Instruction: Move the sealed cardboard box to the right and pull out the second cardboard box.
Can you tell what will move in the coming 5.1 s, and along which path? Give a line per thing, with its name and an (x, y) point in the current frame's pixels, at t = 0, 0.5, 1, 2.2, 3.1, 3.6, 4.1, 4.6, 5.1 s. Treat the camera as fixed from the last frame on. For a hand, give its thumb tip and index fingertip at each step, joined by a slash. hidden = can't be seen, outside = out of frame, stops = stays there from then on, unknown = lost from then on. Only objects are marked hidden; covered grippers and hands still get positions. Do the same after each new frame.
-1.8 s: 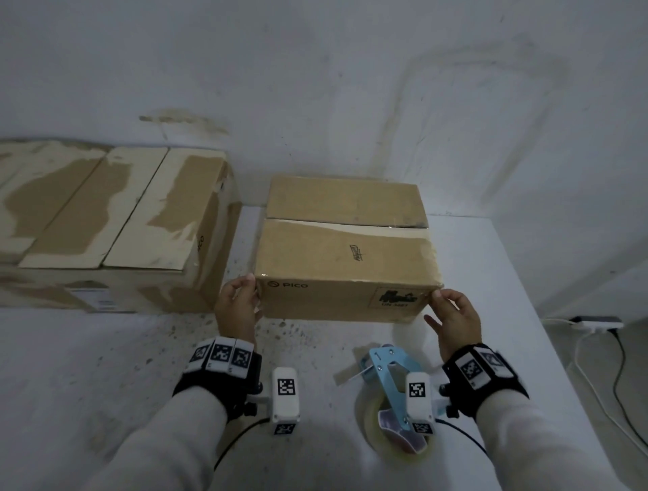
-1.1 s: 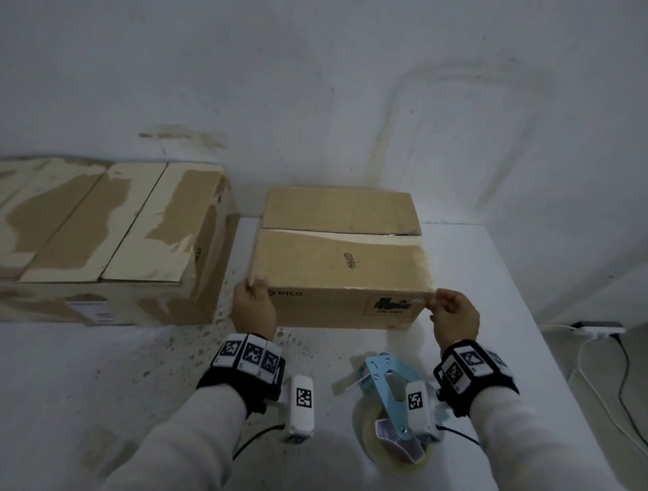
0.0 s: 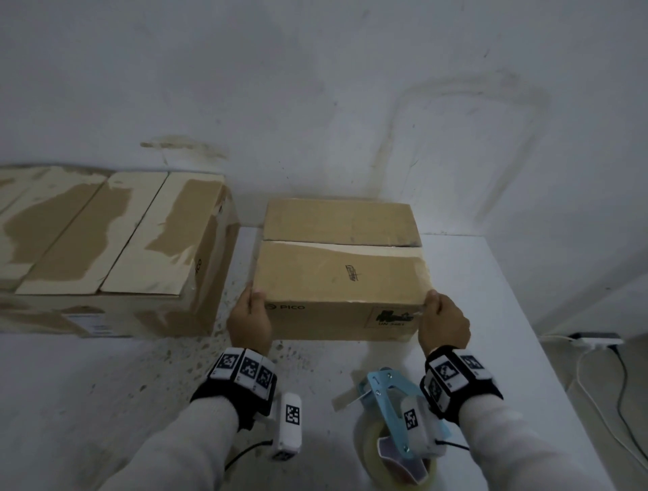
brown PICO cardboard box: (341, 269) (345, 269) (342, 273) (420, 268) (434, 252) (442, 249) stops
cardboard box with torn patches: (129, 251) (129, 251) (129, 251) (129, 251) (129, 251) (129, 251) (157, 254) (199, 264) (229, 285)
left hand: (255, 289)/(256, 284) (320, 258)/(317, 231) (324, 266)/(299, 235) (427, 266)/(388, 230) (414, 251)/(386, 221) (207, 278)/(191, 231) (138, 308)/(132, 240) (218, 323)/(207, 264) (302, 342)/(272, 289)
right hand: (436, 292)/(428, 303) (322, 262)/(322, 236) (378, 266)/(395, 241) (476, 306)/(487, 246) (437, 280)/(444, 232) (218, 297)/(217, 250) (182, 299)/(169, 263) (274, 305)/(258, 275) (462, 395)/(430, 368)

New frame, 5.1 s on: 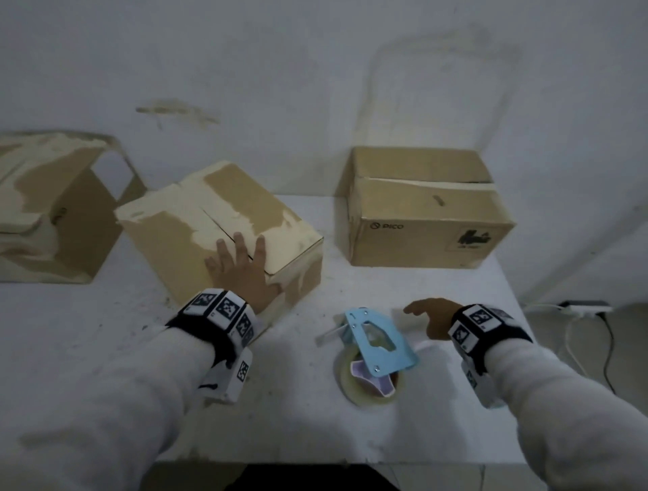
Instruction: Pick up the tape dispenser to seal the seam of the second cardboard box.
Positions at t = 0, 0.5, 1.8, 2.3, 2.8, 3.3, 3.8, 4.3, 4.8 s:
cardboard box with torn patches: (223, 243) (224, 252) (262, 284) (262, 284) (262, 284) (256, 287) (247, 282) (245, 288) (233, 266)
blue tape dispenser with clear tape roll: (375, 354) (365, 351) (235, 163) (218, 158) (208, 162) (207, 170) (207, 171) (201, 179) (286, 247)
left hand: (285, 281)/(257, 234) (298, 288)/(265, 242) (157, 148)/(199, 191) (177, 174)/(181, 176) (159, 166)/(160, 168) (175, 193)/(170, 198) (175, 199)/(189, 184) (172, 198)/(181, 198) (183, 202)/(179, 175)
right hand: (432, 330)/(406, 311) (402, 343)/(391, 329) (216, 216)/(230, 215) (194, 203)/(202, 201) (190, 196)/(206, 202) (194, 203)/(204, 207) (196, 204)/(205, 208) (205, 218)/(218, 224) (263, 282)/(271, 278)

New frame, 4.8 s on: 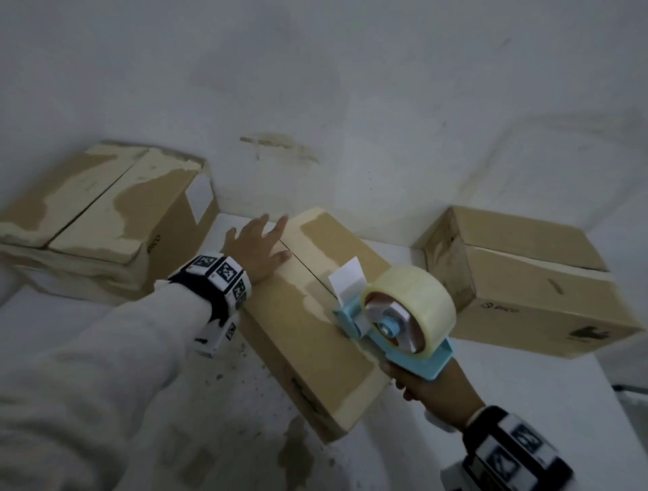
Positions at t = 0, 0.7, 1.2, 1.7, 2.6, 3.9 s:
cardboard box with torn patches: (316, 319) (272, 264) (286, 265) (291, 267) (301, 263) (317, 292)
blue tape dispenser with clear tape roll: (400, 322) (352, 266) (395, 317) (410, 319) (394, 341) (384, 267)
left hand: (289, 251)/(284, 219) (343, 326)/(298, 274) (342, 329)/(350, 280) (337, 333)/(349, 294) (342, 309)/(342, 269) (299, 272)/(310, 266)
right hand: (384, 367)/(390, 362) (355, 323)/(361, 322) (397, 375)/(399, 363) (409, 386)/(424, 390) (388, 393)/(400, 394) (374, 328)/(392, 330)

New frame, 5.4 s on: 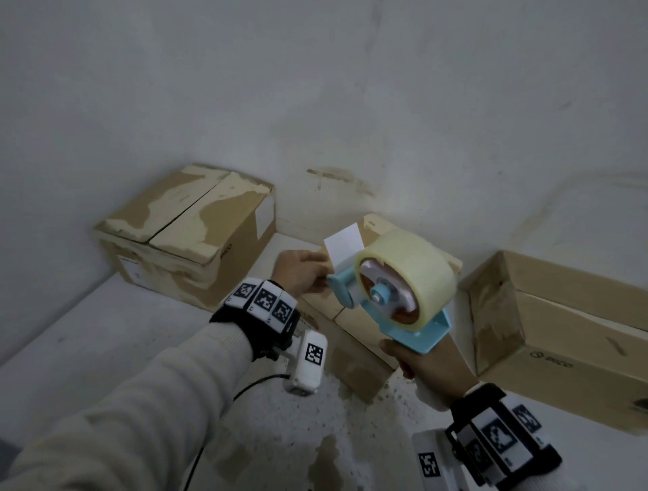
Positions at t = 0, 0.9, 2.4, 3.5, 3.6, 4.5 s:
cardboard box with torn patches: (364, 316) (364, 316) (369, 294) (386, 308) stops
blue tape dispenser with clear tape roll: (397, 291) (358, 292) (410, 332) (484, 401) (472, 405) (454, 400)
left hand: (323, 268)/(321, 261) (269, 266)/(260, 256) (333, 310)/(297, 265) (396, 365)/(369, 306) (395, 368)/(368, 306) (399, 395)/(370, 368)
right hand: (384, 345)/(404, 358) (355, 337)/(355, 316) (416, 394)/(418, 378) (494, 470)/(495, 455) (487, 471)/(490, 455) (456, 458)/(470, 456)

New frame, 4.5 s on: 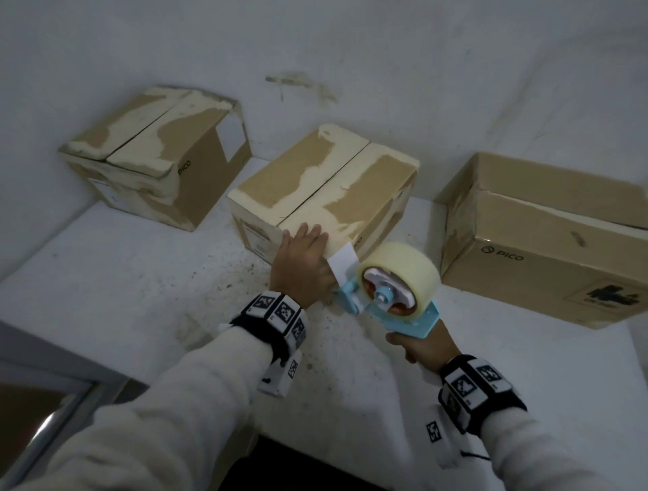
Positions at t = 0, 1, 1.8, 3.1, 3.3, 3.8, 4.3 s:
cardboard box with torn patches: (326, 202) (308, 233) (308, 233) (320, 241) (319, 242) (315, 235) (322, 245)
blue tape dispenser with clear tape roll: (393, 290) (435, 182) (438, 206) (431, 182) (430, 182) (422, 182) (442, 230)
left hand: (336, 284)/(317, 266) (349, 149)/(354, 195) (391, 180)/(395, 189) (389, 161)/(378, 166) (382, 161)/(372, 159) (390, 180)/(387, 169) (390, 191)/(395, 163)
right hand: (391, 338)/(399, 334) (397, 241)/(409, 245) (391, 242)/(409, 248) (398, 219)/(409, 211) (397, 217)/(409, 209) (398, 220)/(405, 221) (406, 276)/(416, 269)

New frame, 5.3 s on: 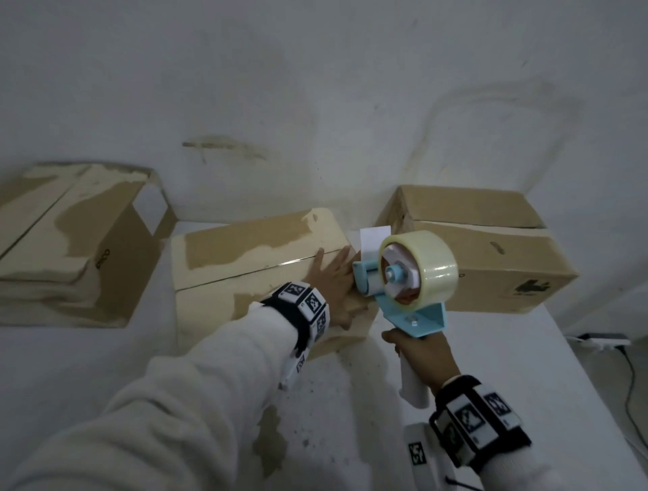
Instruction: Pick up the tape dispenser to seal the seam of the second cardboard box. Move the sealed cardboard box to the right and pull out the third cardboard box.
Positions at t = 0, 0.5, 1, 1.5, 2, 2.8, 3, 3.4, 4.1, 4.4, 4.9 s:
cardboard box with torn patches: (268, 283) (257, 273) (258, 272) (256, 274) (257, 274) (258, 273) (260, 274) (264, 276) (281, 271) stops
blue tape dispenser with clear tape roll: (408, 281) (401, 266) (420, 311) (406, 308) (410, 308) (401, 295) (406, 297) (429, 329) (362, 403) stops
left hand: (353, 326)/(371, 264) (341, 310)/(350, 249) (362, 279)/(353, 248) (353, 275)/(352, 246) (356, 281)/(352, 246) (358, 287)/(349, 246) (361, 285)/(350, 248) (364, 295)/(351, 248) (376, 300)/(365, 253) (378, 306)/(357, 244) (234, 285)/(211, 260)
right hand: (385, 338)/(393, 334) (391, 333)/(401, 334) (408, 374)/(417, 373) (392, 368)/(404, 370) (392, 366)/(406, 371) (414, 349)/(416, 349) (413, 356)/(418, 355) (434, 375)/(443, 374) (403, 391)/(382, 367) (406, 361)/(383, 330) (346, 275)/(350, 255)

